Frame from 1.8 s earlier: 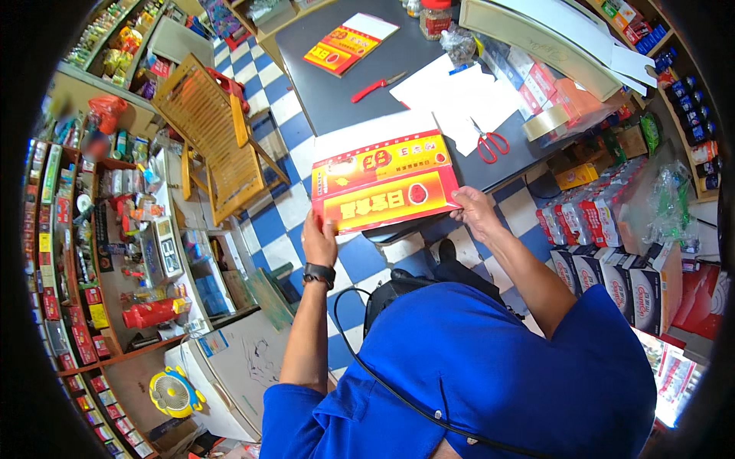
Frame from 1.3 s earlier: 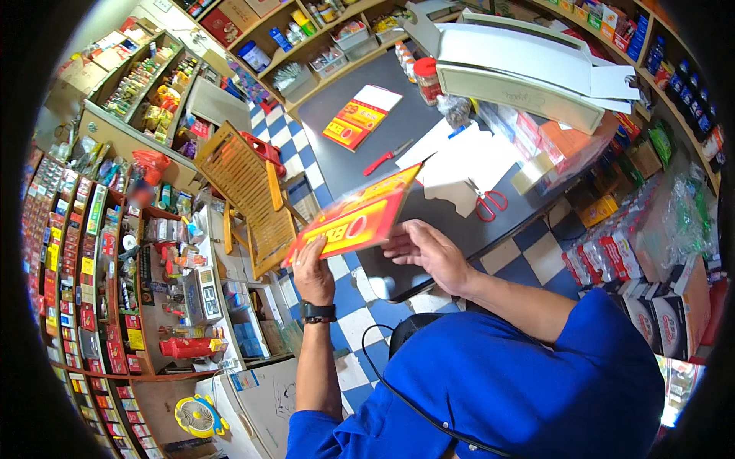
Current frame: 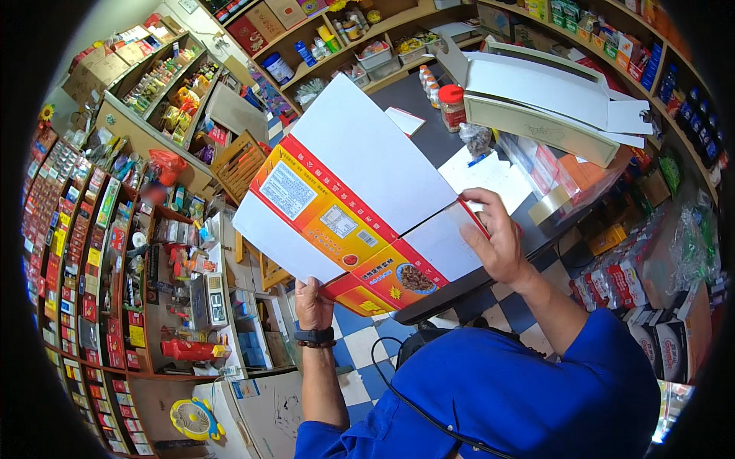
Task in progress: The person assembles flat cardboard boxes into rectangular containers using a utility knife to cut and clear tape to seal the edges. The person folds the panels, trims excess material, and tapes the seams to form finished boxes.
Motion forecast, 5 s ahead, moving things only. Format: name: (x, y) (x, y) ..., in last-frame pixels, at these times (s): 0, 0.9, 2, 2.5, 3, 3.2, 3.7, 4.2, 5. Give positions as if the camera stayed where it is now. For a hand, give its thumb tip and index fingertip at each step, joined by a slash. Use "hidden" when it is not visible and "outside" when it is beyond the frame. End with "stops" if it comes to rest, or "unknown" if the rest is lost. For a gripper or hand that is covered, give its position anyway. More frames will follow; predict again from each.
large red, yellow and white flattened cardboard box: (358, 209) (414, 212) (394, 219) (386, 220) (383, 252) (384, 253) (396, 231) (398, 240) (393, 248)
left hand: (310, 280)/(309, 262) (357, 283)/(358, 268) (335, 274)/(326, 248) (345, 274)/(334, 261) (359, 265)/(337, 234) (318, 261)/(312, 252) (313, 274)/(293, 251) (320, 278)/(303, 258) (371, 293)/(381, 286)
right hand: (460, 232)/(459, 205) (470, 215)/(463, 197) (491, 183)/(466, 183) (465, 223)/(452, 210) (452, 254)/(441, 242) (478, 206)/(478, 179) (482, 213)/(476, 190) (474, 188)/(466, 171) (520, 251)/(520, 247)

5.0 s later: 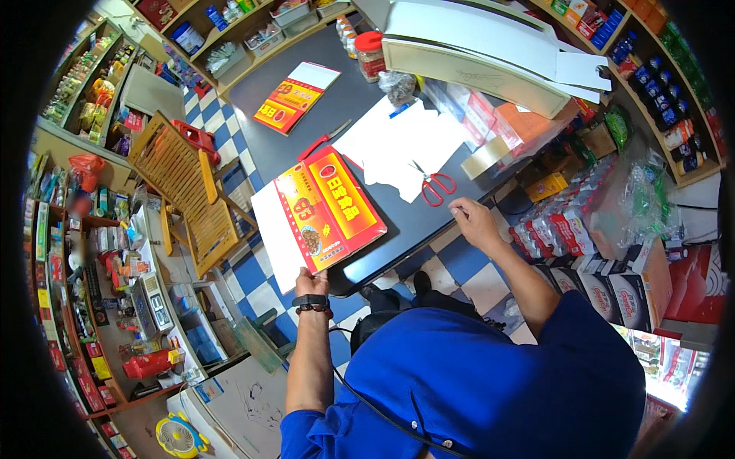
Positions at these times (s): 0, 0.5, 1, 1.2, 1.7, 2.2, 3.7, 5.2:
large red, yellow and white flattened cardboard box: (316, 213) (329, 191) (329, 191) (329, 191) (329, 191) (329, 191) (329, 191) (318, 236)
roll of clear packing tape: (485, 157) (485, 157) (493, 156) (488, 160) (490, 147) (354, 284) (248, 299) (288, 314)
left hand: (301, 265)/(310, 255) (413, 207)/(407, 199) (497, 142)/(491, 136) (481, 151)/(485, 146) (497, 126)/(491, 127) (357, 249)/(355, 251) (265, 272)/(271, 277) (307, 293)/(300, 299)
right hand: (458, 207)/(457, 203) (512, 164)/(509, 159) (504, 157)/(502, 150) (506, 153)/(503, 149) (517, 145)/(504, 140) (401, 212)/(400, 204) (265, 278)/(253, 259) (266, 197)/(268, 195)

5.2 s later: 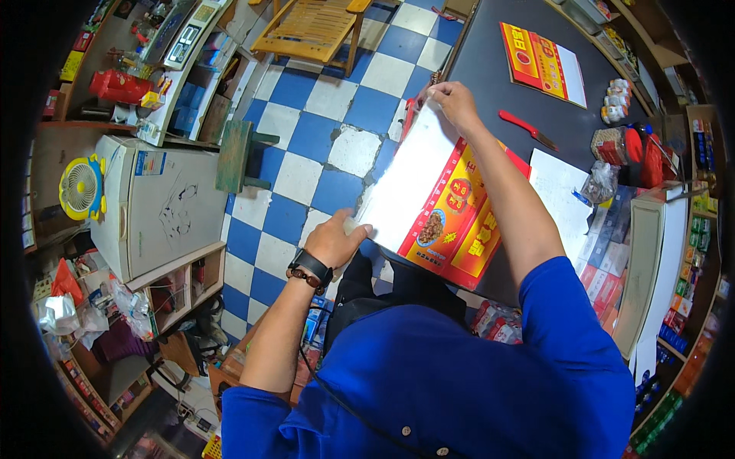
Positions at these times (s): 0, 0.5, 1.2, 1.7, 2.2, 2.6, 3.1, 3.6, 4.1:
left hand: (369, 230)/(347, 213) (378, 223)/(355, 209) (375, 217)/(350, 207) (373, 217)/(349, 203) (374, 216)/(349, 204) (374, 216)/(350, 203) (375, 213)/(350, 204) (376, 210)/(351, 200) (377, 209)/(352, 198)

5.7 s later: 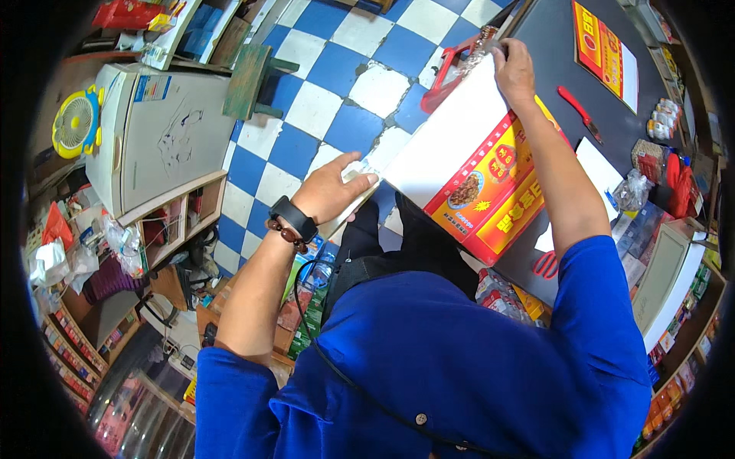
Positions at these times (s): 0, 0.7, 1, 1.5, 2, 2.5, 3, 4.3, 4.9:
large red, yellow and white flattened cardboard box: (480, 161) (477, 158) (478, 159) (480, 161) (486, 159) (480, 147) (462, 150) (507, 176) (507, 174)
roll of clear packing tape: (349, 207) (369, 208) (370, 206) (374, 202) (373, 183) (362, 164) (334, 165) (385, 170) (375, 171)
left hand: (374, 177)/(360, 155) (382, 181)/(374, 172) (387, 175)/(384, 179) (390, 176)/(385, 181) (389, 170)/(385, 174) (377, 145)/(374, 150) (347, 148)/(342, 155) (404, 159)/(395, 147) (395, 153)/(394, 153)
right hand: (493, 48)/(502, 42) (497, 48)/(507, 40) (497, 48)/(506, 41) (495, 51)/(502, 40) (520, 61)/(526, 65) (552, 97)/(553, 93) (544, 144)/(554, 156) (459, 105)/(491, 87) (489, 127)/(509, 109)

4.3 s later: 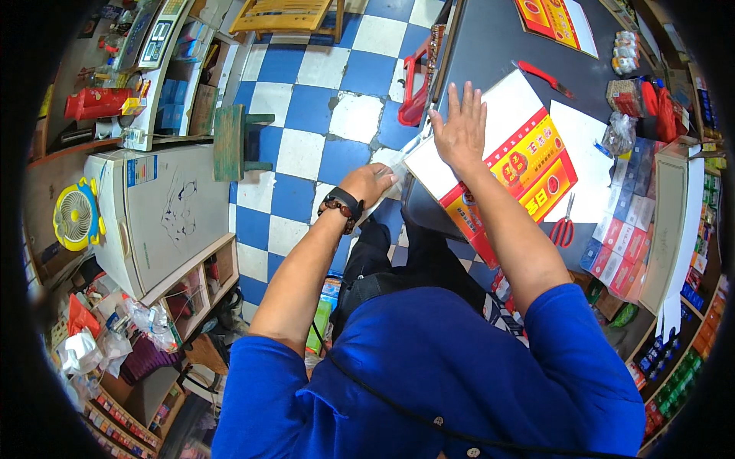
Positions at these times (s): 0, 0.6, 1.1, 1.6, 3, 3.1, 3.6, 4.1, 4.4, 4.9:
roll of clear packing tape: (381, 193) (372, 196) (369, 194) (378, 189) (371, 202) (371, 202) (370, 203) (369, 205) (343, 205) (358, 204)
red-handled scissors: (564, 226) (564, 226) (560, 221) (500, 188) (431, 217) (427, 216) (413, 201) (415, 203) (398, 208) (562, 219)
left hand: (395, 177)/(385, 169) (386, 174)/(385, 174) (383, 171)/(383, 175) (390, 171)/(391, 172) (390, 178)/(388, 182) (390, 177)/(388, 181) (390, 175)/(389, 180) (385, 187)/(385, 185) (356, 194)/(352, 194) (368, 186)/(373, 185)
right hand: (431, 111)/(455, 84) (464, 124)/(478, 100) (557, 235)/(561, 232) (494, 197)/(503, 174) (419, 226)/(433, 213) (412, 226)/(429, 213) (393, 201)/(411, 198) (394, 203)/(411, 196) (388, 232)/(405, 201) (551, 225)/(563, 215)

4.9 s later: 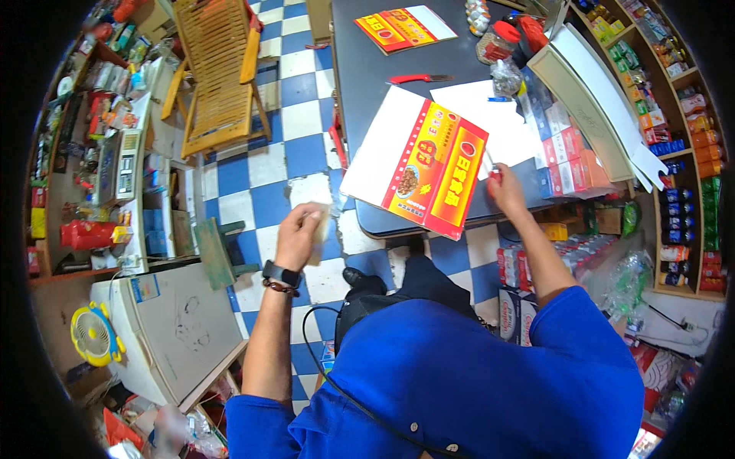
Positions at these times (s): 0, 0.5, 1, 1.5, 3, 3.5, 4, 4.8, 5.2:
large red, yellow and white flattened cardboard box: (417, 158) (417, 158) (417, 158) (417, 158) (420, 159) (416, 160) (412, 137) (440, 147) (432, 144)
roll of clear packing tape: (318, 233) (500, 188) (569, 186) (566, 176) stops
left hand: (317, 214)/(322, 213) (496, 198)/(497, 185) (550, 200)/(555, 164) (562, 189)/(559, 159) (355, 193)/(359, 195) (349, 197)/(353, 197) (334, 175)/(337, 172) (370, 177)/(368, 171) (346, 171)/(343, 165)
right hand: (487, 180)/(493, 167) (505, 187)/(504, 174) (590, 181)/(589, 182) (590, 168)/(600, 160) unknown

